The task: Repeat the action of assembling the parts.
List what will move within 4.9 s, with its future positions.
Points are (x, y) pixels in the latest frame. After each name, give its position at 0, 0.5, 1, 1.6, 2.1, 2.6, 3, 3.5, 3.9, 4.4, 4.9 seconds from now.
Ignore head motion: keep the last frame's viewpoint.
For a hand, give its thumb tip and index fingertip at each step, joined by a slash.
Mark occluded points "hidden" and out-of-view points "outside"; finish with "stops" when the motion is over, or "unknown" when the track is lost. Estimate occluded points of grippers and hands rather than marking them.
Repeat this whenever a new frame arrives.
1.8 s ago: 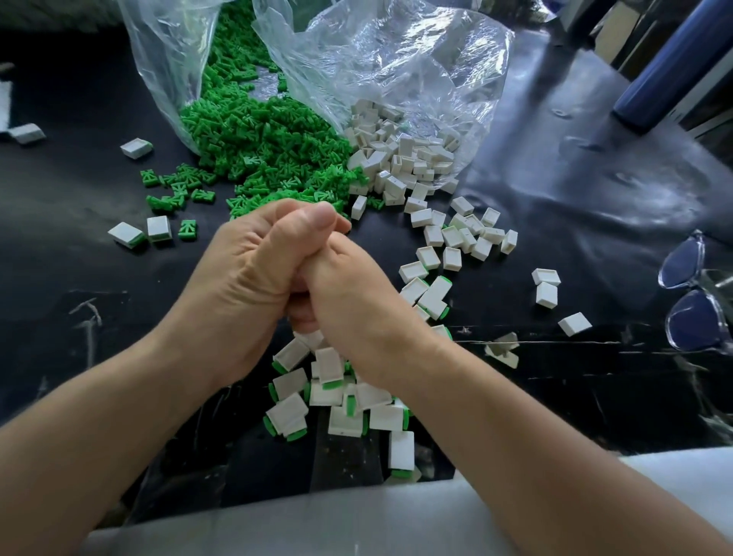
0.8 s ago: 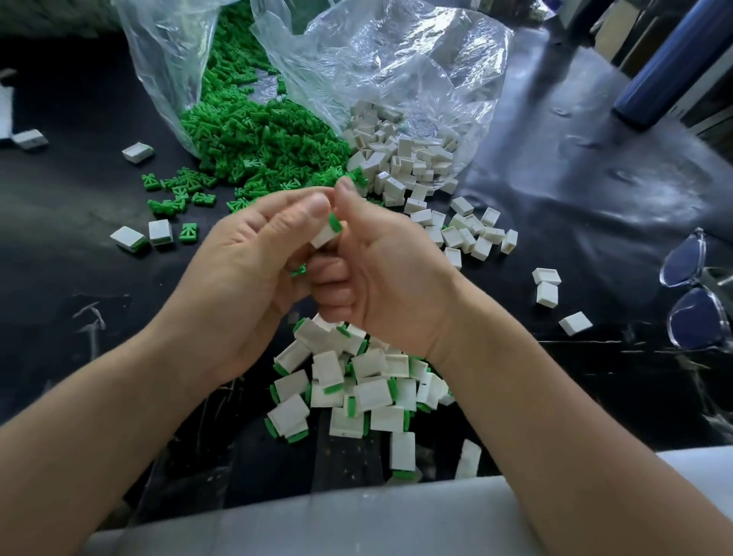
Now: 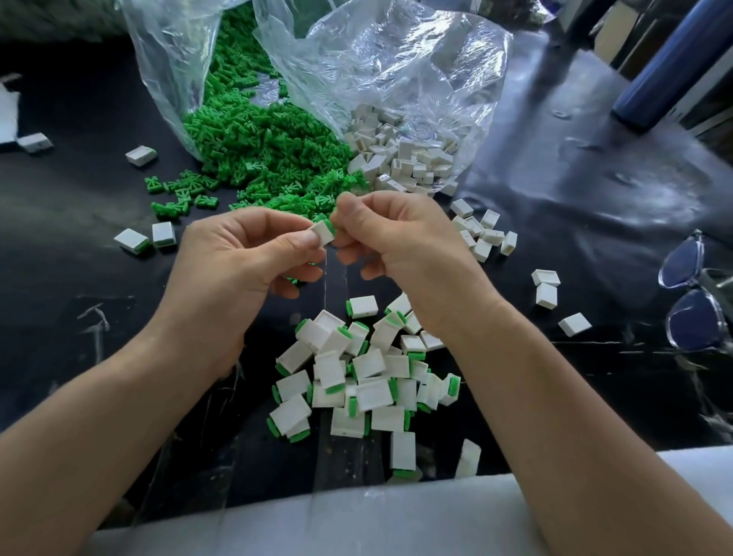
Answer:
white shell with green insert: (324, 232) (334, 236) (370, 306) stops
white plastic shell: (429, 260) (429, 260) (429, 260) hidden hidden (290, 221) (299, 227) (311, 238) (318, 243) (322, 244) (320, 263)
green plastic insert: hidden hidden hidden hidden hidden hidden (337, 272) (346, 216) (321, 227) (325, 242) (324, 262)
left hand: (318, 233)/(321, 228) (313, 225)/(319, 231) (277, 220)/(289, 217) (286, 227)/(301, 224) (345, 267)/(344, 225) (282, 228)/(288, 206) (298, 232)/(297, 220) (311, 242)/(298, 231) (331, 256)/(327, 229) (330, 253)/(333, 250) (333, 273)/(336, 274)
right hand: (327, 209)/(328, 226) (342, 216)/(344, 235) (437, 191)/(432, 206) (412, 252)/(408, 245) (308, 242)/(325, 248) (314, 272)/(296, 257) (321, 277)/(316, 261) (344, 213)/(341, 206) (326, 222)/(311, 218) (324, 231)/(319, 237) (325, 254)/(327, 270)

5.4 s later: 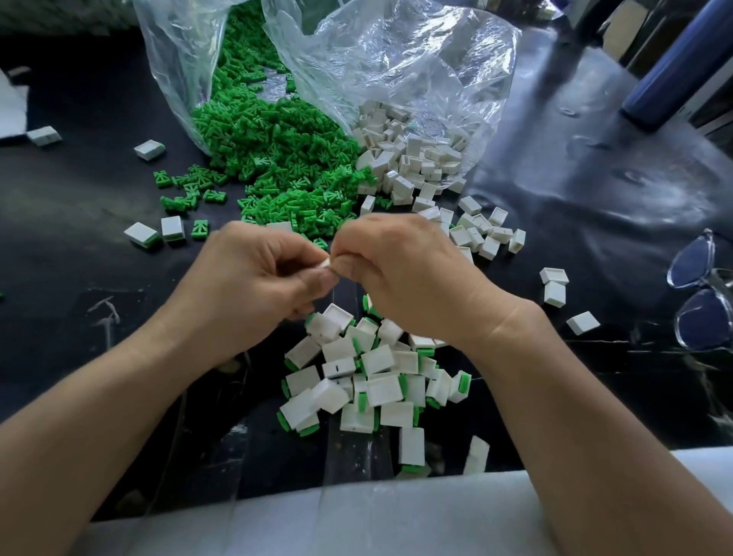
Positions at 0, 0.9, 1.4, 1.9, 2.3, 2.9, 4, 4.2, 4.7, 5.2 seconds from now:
white plastic shell: (324, 264) hidden hidden hidden hidden (324, 248) hidden hidden (334, 246) (370, 372)
green plastic insert: (331, 247) (325, 222) (321, 237) (319, 236) (323, 233) (328, 229) hidden hidden (342, 226) (390, 368)
left hand: (342, 279)/(346, 279) (345, 244)/(365, 227) (335, 257)/(359, 229) (336, 267)/(351, 235) (331, 272)/(352, 236) (332, 253)/(353, 229) (321, 242)/(355, 236) (320, 243)/(354, 237) (333, 236)/(357, 223) (325, 223)/(345, 233)
right hand: (330, 256)/(330, 265) (319, 200)/(316, 262) (311, 218)/(271, 257) (307, 203)/(259, 246) (301, 219)/(261, 274) (317, 198)/(311, 259) (312, 217)/(287, 242) (310, 216)/(303, 268) (391, 178)/(387, 198) (422, 209)/(429, 195)

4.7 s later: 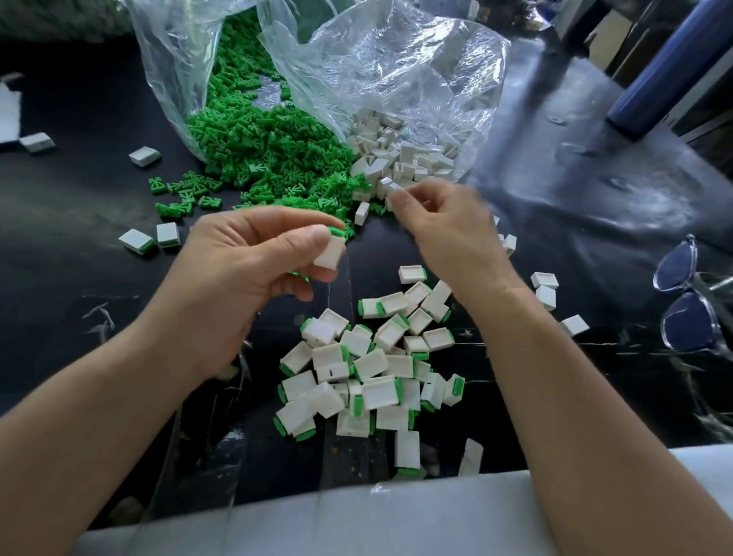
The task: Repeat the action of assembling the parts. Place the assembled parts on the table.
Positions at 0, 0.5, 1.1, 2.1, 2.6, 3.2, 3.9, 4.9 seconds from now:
white plastic shell: (330, 252) (366, 376) stops
green plastic insert: (338, 233) (385, 372) stops
white plastic shell: (421, 223) (421, 223) (303, 239) (315, 244) (322, 248) (320, 249) (322, 250) (321, 229)
green plastic insert: hidden hidden hidden (338, 233) (334, 238) (330, 241) (329, 244) (335, 220)
left hand: (330, 243)/(353, 230) (321, 230)/(341, 240) (312, 250)/(318, 227) (324, 255)/(329, 246) (330, 262)/(338, 252) (329, 259)/(330, 247) (328, 257)/(336, 259) (332, 244)/(347, 238)
right hand: (385, 185)/(382, 205) (416, 216)/(423, 202) (344, 226)/(339, 206) (342, 210)/(329, 224) (340, 215)/(325, 227) (336, 224)/(321, 231) (323, 232)/(338, 256) (334, 181)/(301, 277)

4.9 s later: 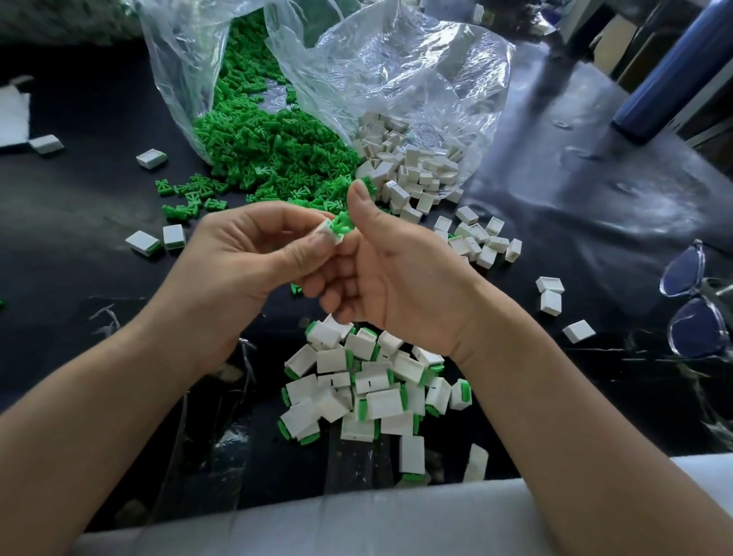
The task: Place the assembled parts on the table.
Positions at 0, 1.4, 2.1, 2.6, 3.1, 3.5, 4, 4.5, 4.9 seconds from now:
white plastic shell: (328, 233) (331, 254) hidden hidden hidden hidden (312, 245) (376, 343) (376, 343)
green plastic insert: (341, 224) hidden hidden hidden hidden hidden (319, 228) (379, 357) (379, 357)
white plastic shell: hidden (368, 215) (368, 215) (368, 215) (368, 215) (368, 215) (368, 215) (368, 215) (382, 232)
left hand: (338, 248)/(353, 242) (323, 253)/(359, 232) (339, 261)/(354, 236) (338, 272)/(352, 250) (327, 261)/(351, 255) (336, 273)/(350, 256) (328, 239)/(338, 230) (369, 275)/(381, 279) (346, 255)/(365, 268)
right hand: (340, 185)/(306, 280) (315, 222)/(318, 268) (307, 233)/(320, 274) (304, 236)/(306, 272) (302, 238)/(311, 274) (302, 237)/(311, 274) (330, 199)/(318, 266) (379, 217)/(371, 185) (374, 231)/(361, 200)

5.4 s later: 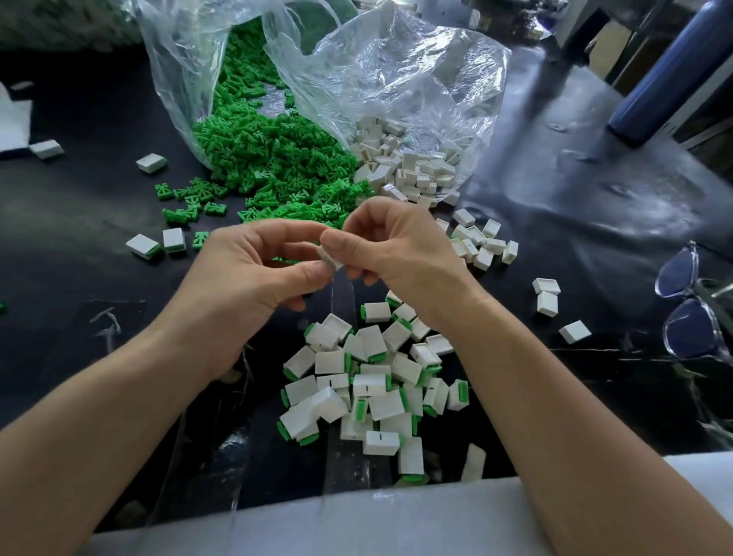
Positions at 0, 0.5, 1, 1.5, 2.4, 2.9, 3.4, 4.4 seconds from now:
white plastic shell: (330, 257) (280, 232) (310, 245) (312, 248) (327, 255) (327, 270) (334, 243) (341, 265)
green plastic insert: hidden hidden hidden (358, 259) (331, 247) (331, 269) (336, 232) hidden
left hand: (339, 268)/(345, 232) (283, 253)/(279, 227) (307, 255)/(305, 229) (313, 253)/(316, 237) (331, 260)/(332, 251) (336, 277)/(337, 270) (332, 246)/(340, 238) (349, 257)/(358, 247)
right hand: (315, 234)/(337, 243) (324, 253)/(303, 219) (349, 269)/(324, 250) (342, 262)/(351, 254) (329, 239)/(334, 243) (331, 258)/(346, 279) (337, 199)/(333, 260) (319, 216)/(317, 287)

